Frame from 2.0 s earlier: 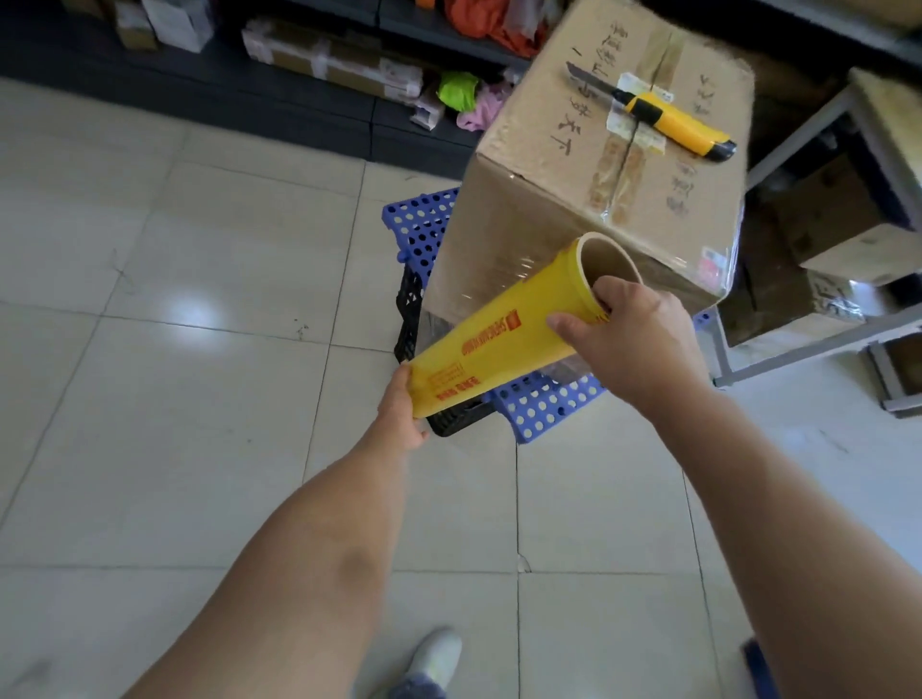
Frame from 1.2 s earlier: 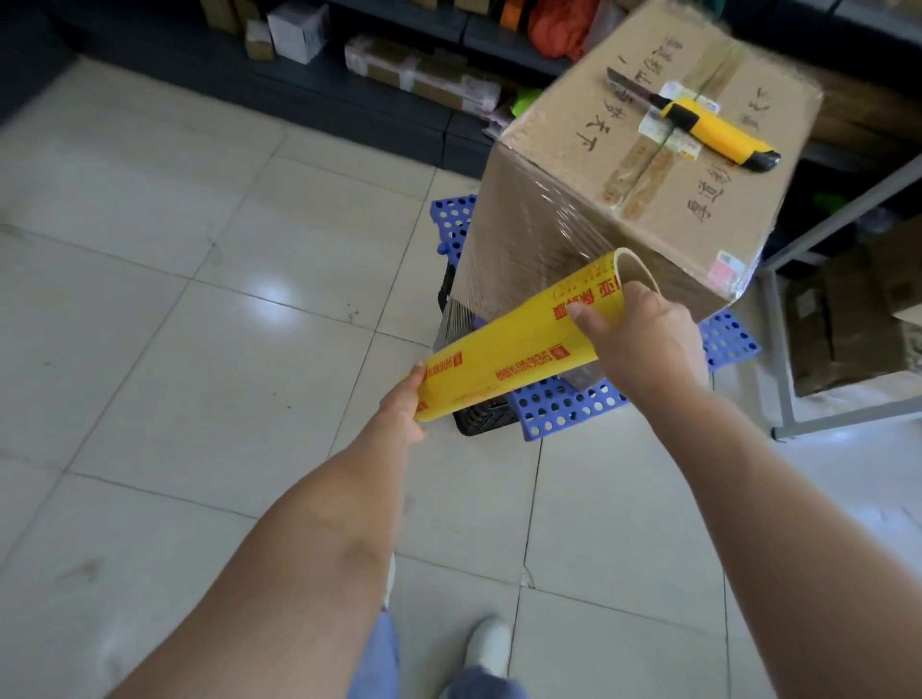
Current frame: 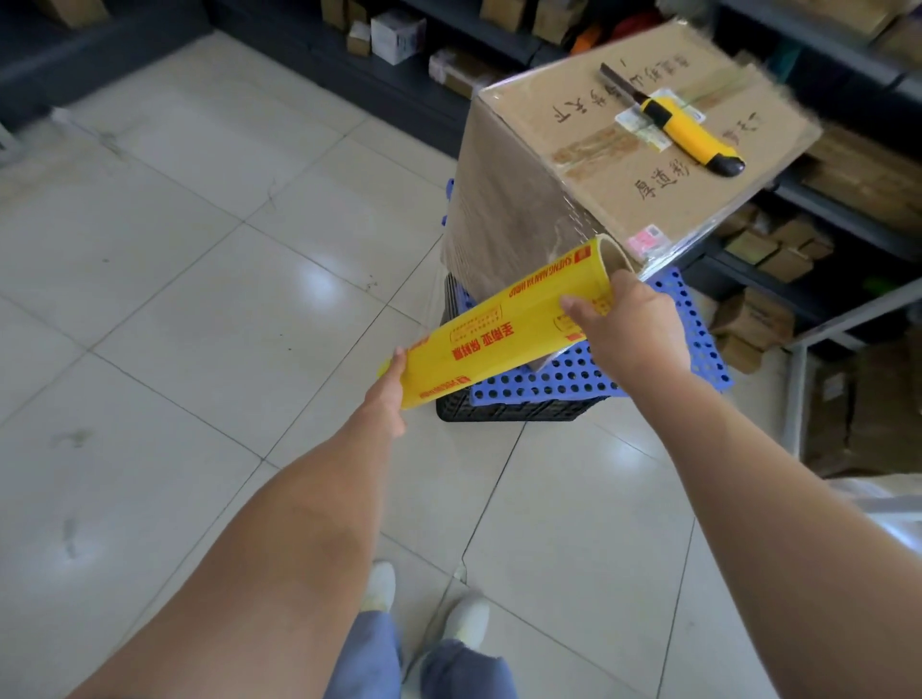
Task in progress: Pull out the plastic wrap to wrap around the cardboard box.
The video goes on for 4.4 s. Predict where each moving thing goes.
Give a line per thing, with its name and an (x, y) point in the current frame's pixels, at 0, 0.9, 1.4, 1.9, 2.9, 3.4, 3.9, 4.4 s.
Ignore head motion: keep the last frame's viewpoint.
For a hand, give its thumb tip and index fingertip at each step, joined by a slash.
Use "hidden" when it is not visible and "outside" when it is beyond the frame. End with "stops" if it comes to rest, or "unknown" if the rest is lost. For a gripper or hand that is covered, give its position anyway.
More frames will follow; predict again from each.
yellow roll of plastic wrap: (511, 324) (567, 366) (595, 366) (648, 363) (701, 332) (718, 317) (728, 305) (758, 278)
left hand: (401, 336)/(387, 379) (455, 393)/(441, 426) (499, 406)/(480, 443) (560, 433)/(540, 443) (627, 412)/(617, 431) (638, 407)/(644, 421) (676, 396)/(659, 408) (714, 370)/(686, 384)
right hand: (567, 289)/(605, 298) (647, 328)/(665, 326) (662, 321)/(679, 317) (730, 328)/(761, 322) (791, 276)/(806, 273) (807, 264)/(807, 253) (817, 237)/(791, 222) (851, 229)/(887, 212)

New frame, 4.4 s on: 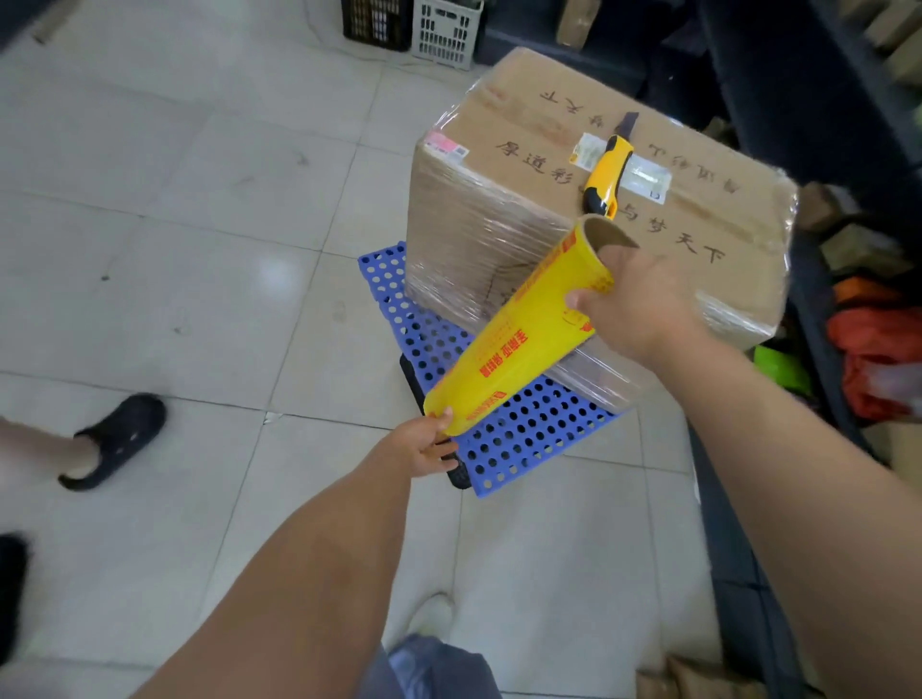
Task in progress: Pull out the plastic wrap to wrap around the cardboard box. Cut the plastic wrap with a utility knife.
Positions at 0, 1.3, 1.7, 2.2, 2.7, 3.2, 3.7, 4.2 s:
yellow roll of plastic wrap: (529, 331) (574, 342) (575, 325) (580, 298) (581, 291) (562, 314) (572, 347) (575, 350)
yellow and black utility knife: (609, 170) (609, 170) (609, 170) (612, 168) (615, 178) (587, 142) (501, 300) (512, 330)
left hand: (459, 412)/(449, 422) (542, 290)/(546, 293) (567, 225)/(571, 225) (618, 173)/(597, 172) (623, 178)/(610, 167) (575, 171)/(569, 143) (495, 331)/(493, 326) (505, 348)/(504, 331)
right hand: (567, 287)/(601, 296) (592, 306)/(616, 305) (593, 278)/(622, 271) (627, 221)/(644, 254) (628, 220)/(643, 250) (581, 269)/(620, 279) (617, 320)/(630, 308) (622, 344)/(637, 339)

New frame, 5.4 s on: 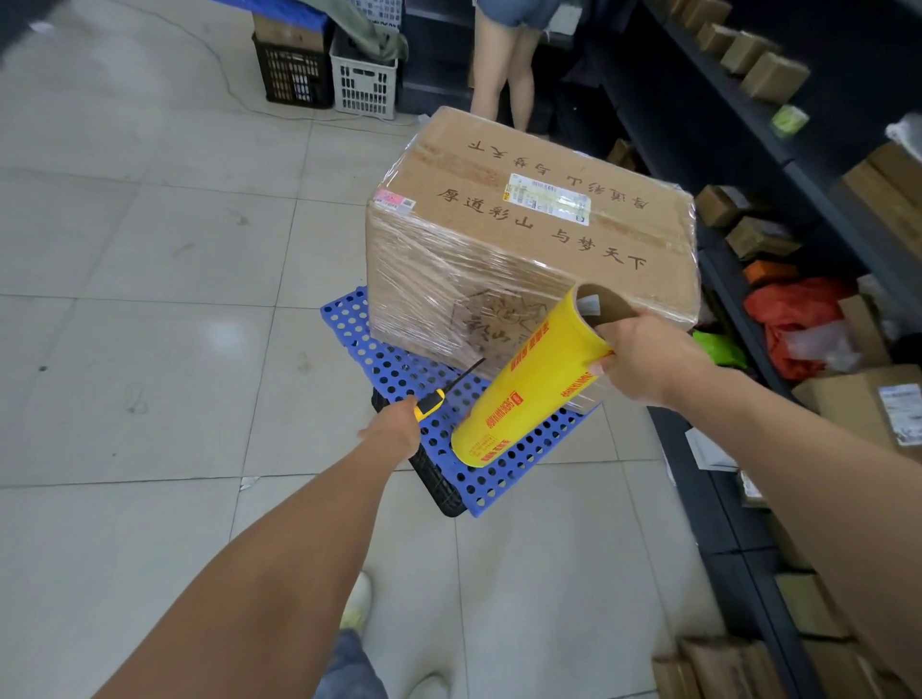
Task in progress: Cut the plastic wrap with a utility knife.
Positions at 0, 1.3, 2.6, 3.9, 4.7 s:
yellow roll of plastic wrap: (537, 378) (552, 371) (572, 361) (588, 382) (584, 384)
yellow and black utility knife: (428, 405) (441, 416) (447, 430) (477, 401) (501, 366)
left hand: (407, 431)/(408, 398) (418, 442)/(424, 431) (426, 455)/(433, 452) (455, 423)/(460, 406) (494, 380)/(493, 369)
right hand: (585, 357)/(590, 342) (592, 339)/(598, 330) (584, 337)/(624, 340) (624, 361)/(637, 347) (626, 371)/(636, 352)

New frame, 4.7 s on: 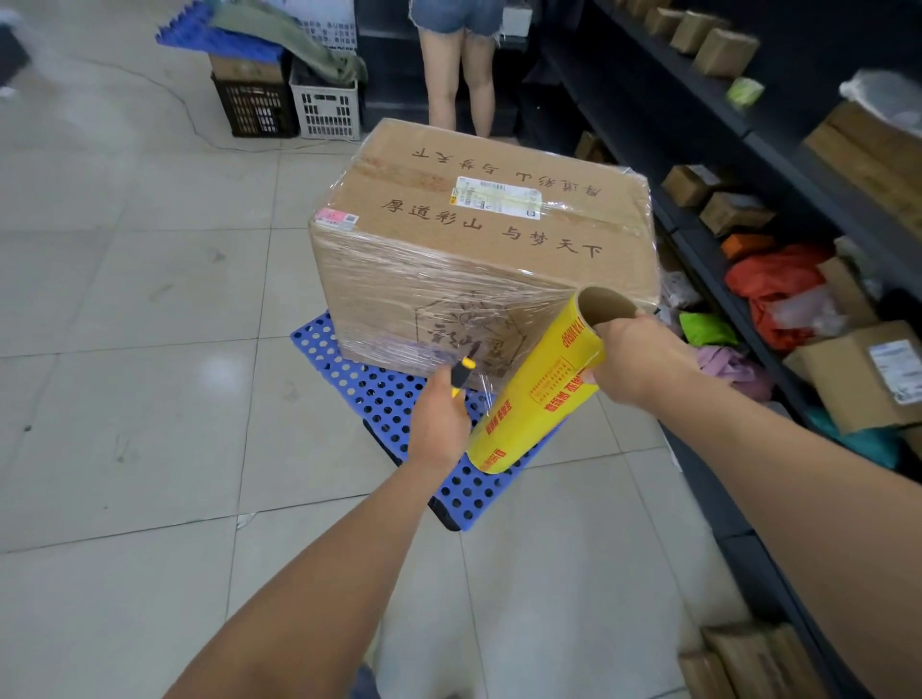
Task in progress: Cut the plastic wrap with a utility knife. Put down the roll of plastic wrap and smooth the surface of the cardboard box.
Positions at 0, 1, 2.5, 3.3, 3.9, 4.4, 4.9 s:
yellow roll of plastic wrap: (545, 382) (551, 383) (650, 454) (682, 418) (700, 274) outside (597, 119)
yellow and black utility knife: (461, 373) (427, 454) (490, 388) (544, 366) (509, 234) (464, 205) (454, 211)
left hand: (459, 388)/(457, 377) (406, 472)/(414, 464) (469, 418)/(473, 398) (542, 399)/(538, 379) (506, 270)/(496, 257) (484, 187)/(470, 185) (474, 186)/(454, 184)
right hand: (583, 364)/(593, 342) (590, 368)/(597, 348) (692, 412)/(673, 393) (760, 382)/(748, 364) (805, 38)/(850, 59) outside (589, 175)/(578, 167)

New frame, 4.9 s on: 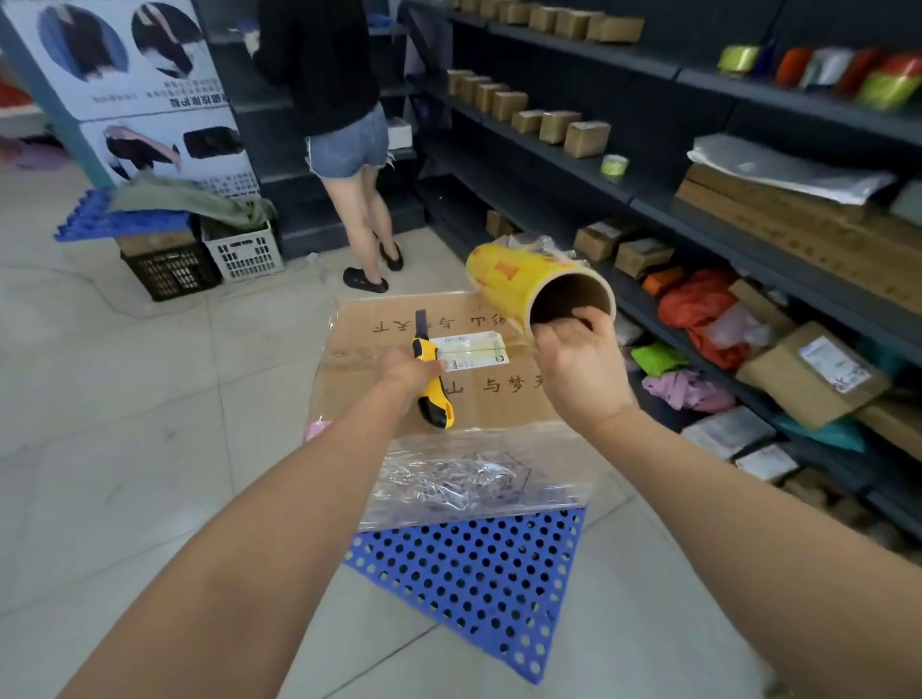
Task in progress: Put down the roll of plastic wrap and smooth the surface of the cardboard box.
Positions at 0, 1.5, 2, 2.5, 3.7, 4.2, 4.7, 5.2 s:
yellow roll of plastic wrap: (536, 285) (516, 326) (487, 336) (478, 338) stops
left hand: (446, 362)/(428, 368) (458, 387)/(448, 362) (462, 424)/(456, 396) (475, 440)/(474, 415) (459, 496)/(453, 490) (471, 474)/(472, 454) (475, 465)/(481, 442) (470, 460)/(495, 438)
right hand: (557, 355)/(546, 354) (498, 419)/(508, 371) (511, 438)/(511, 373) (510, 452)/(515, 399) (496, 508)/(506, 479) (504, 472)/(508, 461) (532, 444)/(527, 457) (550, 478)/(551, 469)

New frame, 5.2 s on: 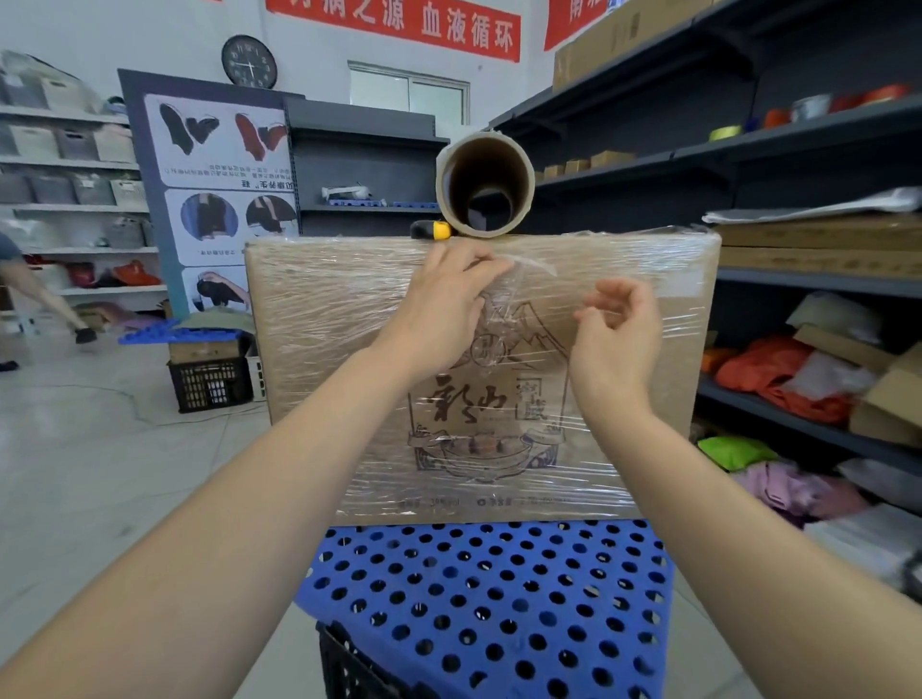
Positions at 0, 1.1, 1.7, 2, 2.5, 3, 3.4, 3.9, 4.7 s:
left hand: (473, 293)/(509, 251) (457, 403)/(473, 316) (455, 485)/(475, 393) (443, 500)/(463, 405) (446, 346)/(431, 272) (403, 331)/(367, 261) (418, 434)/(374, 356) (417, 492)/(402, 406) (462, 401)/(446, 322)
right hand: (596, 310)/(596, 277) (486, 417)/(505, 335) (515, 480)/(526, 394) (520, 506)/(508, 414) (477, 363)/(500, 289) (495, 350)/(536, 279) (468, 432)/(506, 349) (508, 494)/(507, 402) (517, 408)/(540, 334)

